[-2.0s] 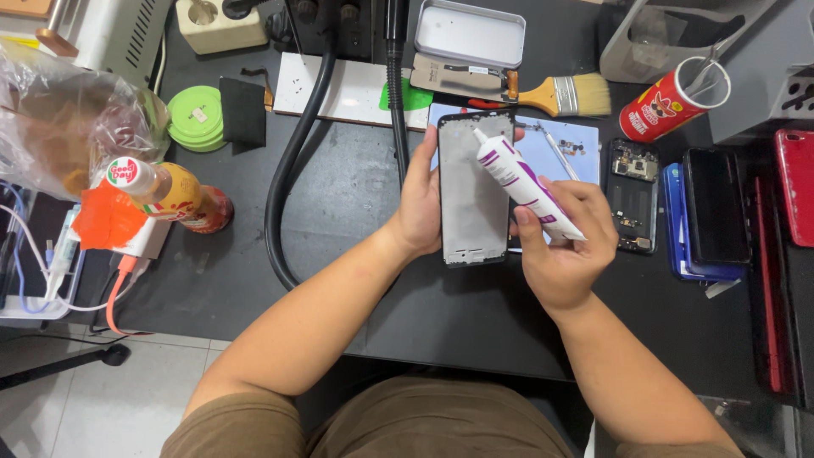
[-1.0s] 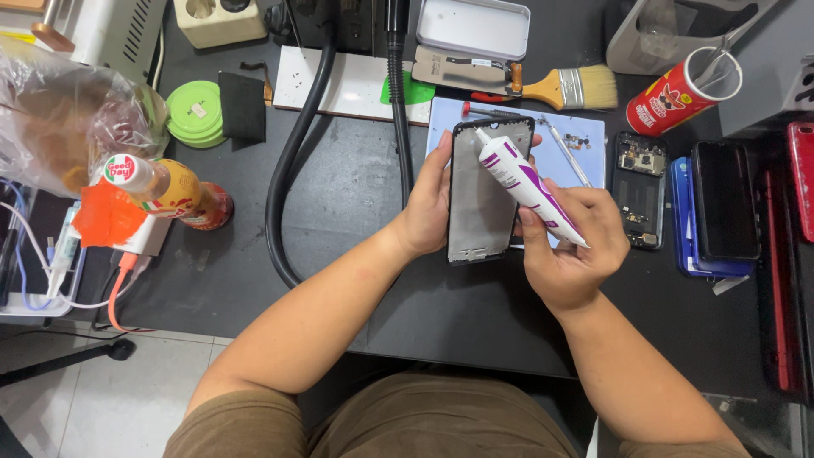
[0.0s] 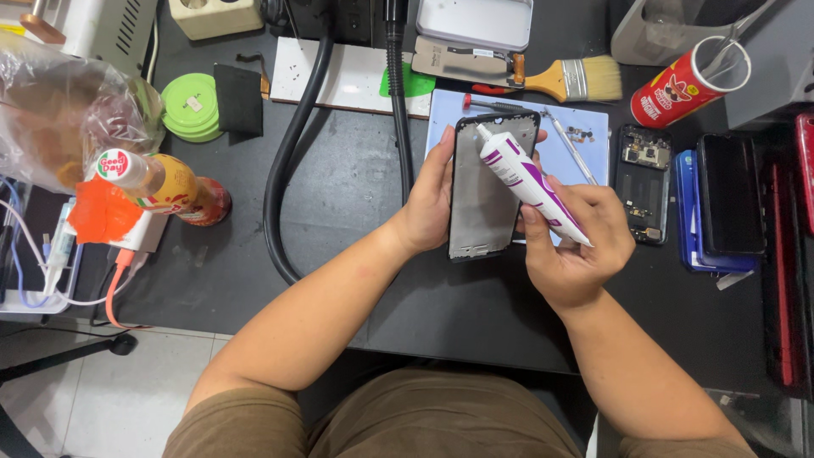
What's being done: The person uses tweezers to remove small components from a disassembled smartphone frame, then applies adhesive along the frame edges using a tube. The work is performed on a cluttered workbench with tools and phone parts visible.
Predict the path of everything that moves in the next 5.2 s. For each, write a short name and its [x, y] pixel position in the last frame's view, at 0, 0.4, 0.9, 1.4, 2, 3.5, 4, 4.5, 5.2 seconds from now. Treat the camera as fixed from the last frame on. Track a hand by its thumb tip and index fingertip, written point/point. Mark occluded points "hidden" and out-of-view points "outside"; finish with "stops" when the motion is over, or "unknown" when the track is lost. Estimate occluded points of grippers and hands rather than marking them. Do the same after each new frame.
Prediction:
white and purple adhesive tube: [532, 186] [533, 186] [529, 187] [525, 187] [522, 189] [514, 200] [512, 201] [513, 205] [513, 208]
right hand: [525, 202]/[549, 179] [526, 201]/[549, 180] [523, 203]/[547, 180] [518, 206]/[545, 181] [516, 207]/[542, 182] [508, 212]/[534, 195] [507, 214]/[532, 193] stops

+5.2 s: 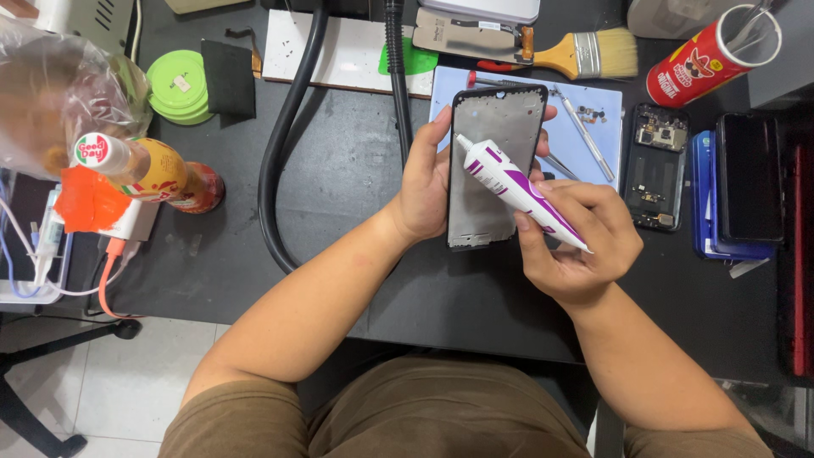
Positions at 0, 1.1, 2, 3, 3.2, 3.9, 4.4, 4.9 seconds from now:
white and purple adhesive tube: [520, 193] [524, 202] [526, 208] [523, 217] [521, 219] [518, 226] stops
right hand: [518, 205]/[541, 184] [522, 212]/[542, 193] [526, 217]/[542, 200] [524, 224]/[539, 208] [523, 226]/[537, 210] [519, 229]/[534, 217] stops

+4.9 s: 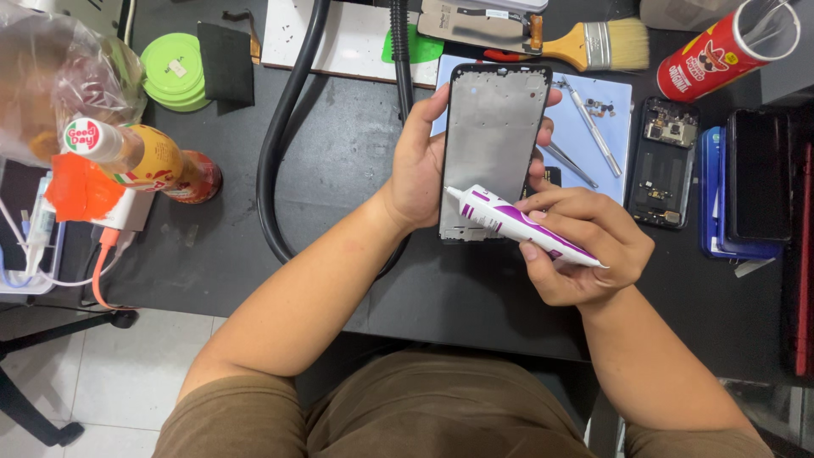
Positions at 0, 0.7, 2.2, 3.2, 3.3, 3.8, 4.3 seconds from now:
black and silver smartphone frame: [490, 153] [467, 133] [486, 149] stops
white and purple adhesive tube: [521, 225] [565, 199] [544, 195] [540, 201] [539, 201] [536, 204] [534, 207]
left hand: [442, 81]/[550, 101] [409, 70]/[505, 62] [441, 77]/[535, 91] stops
right hand: [526, 228]/[535, 213] [560, 213]/[571, 192] [556, 198]/[548, 180] [552, 202]/[548, 186] [552, 203]/[546, 189] stops

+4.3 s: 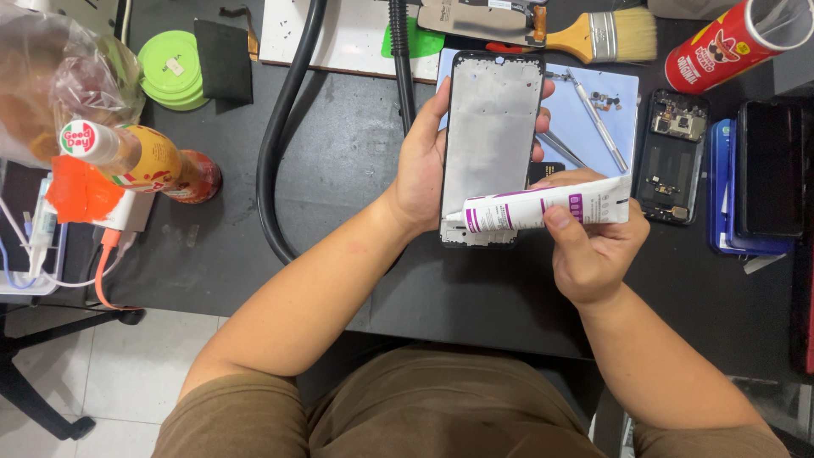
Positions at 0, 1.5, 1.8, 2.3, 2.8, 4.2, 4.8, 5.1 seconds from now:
black and silver smartphone frame: [490, 150] [491, 151] [492, 151] [493, 152] [493, 152] [487, 149] [483, 153] [472, 151]
white and purple adhesive tube: [538, 207] [533, 217] [532, 219] [534, 222] [538, 221] [631, 140] [617, 129] [619, 138]
left hand: [443, 76]/[538, 87] [445, 78]/[539, 93] [446, 79]/[537, 90] [448, 79]/[539, 93] [449, 80]/[539, 93] [438, 77]/[537, 84] [436, 83]/[531, 87] [420, 72]/[523, 73]
right hand: [554, 206]/[545, 192] [547, 217]/[538, 202] [545, 218]/[538, 202] [545, 221]/[539, 205] [552, 220]/[544, 202] [622, 170]/[666, 149] [595, 157]/[624, 143] [595, 165]/[629, 140]

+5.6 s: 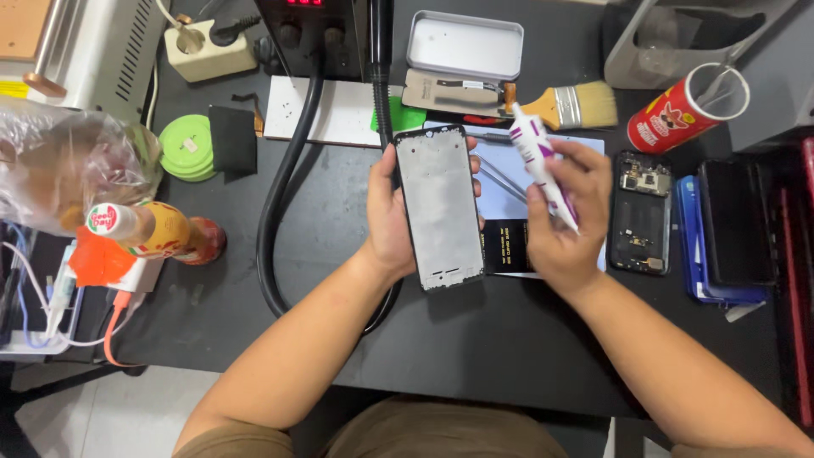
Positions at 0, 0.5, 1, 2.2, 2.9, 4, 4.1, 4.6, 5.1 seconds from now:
white and purple adhesive tube: [542, 168] [509, 185] [502, 189] [504, 187] [501, 193] [503, 201] [504, 199] [496, 206] [494, 208]
left hand: [387, 143]/[473, 142] [389, 151]/[458, 148] [395, 154]/[461, 166] [399, 157]/[462, 166] [405, 171]/[463, 181] [383, 185]/[434, 155] [386, 187]/[431, 154] [395, 204]/[433, 163] [411, 209]/[445, 163]
right hand: [533, 189]/[550, 167] [508, 198]/[519, 173] [500, 201]/[509, 176] [499, 197]/[508, 172] [495, 202]/[504, 178] [496, 213]/[513, 196] [496, 212]/[517, 194] [491, 222]/[506, 204] [488, 224]/[499, 204]

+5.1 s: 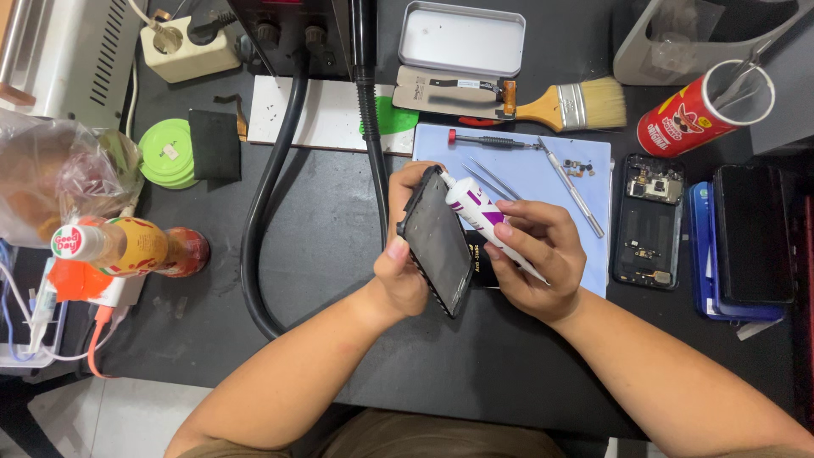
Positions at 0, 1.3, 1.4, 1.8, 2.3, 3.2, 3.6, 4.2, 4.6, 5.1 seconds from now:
black and silver smartphone frame: [438, 242] [438, 239] [437, 239] [435, 238] [432, 236] [428, 232] [425, 232] [418, 226] [413, 225] [408, 219]
left hand: [397, 238]/[440, 175] [401, 236]/[442, 174] [400, 236]/[440, 174] [400, 235]/[438, 171] [396, 231]/[436, 170] [387, 229]/[423, 167] [381, 231]/[421, 165] [371, 223]/[409, 159] [363, 221]/[404, 157] [355, 219]/[395, 154]
right hand: [489, 241]/[500, 225] [489, 239]/[499, 223] [488, 239]/[497, 223] [490, 240]/[497, 223] [488, 241]/[494, 225] [485, 238]/[491, 222] stops

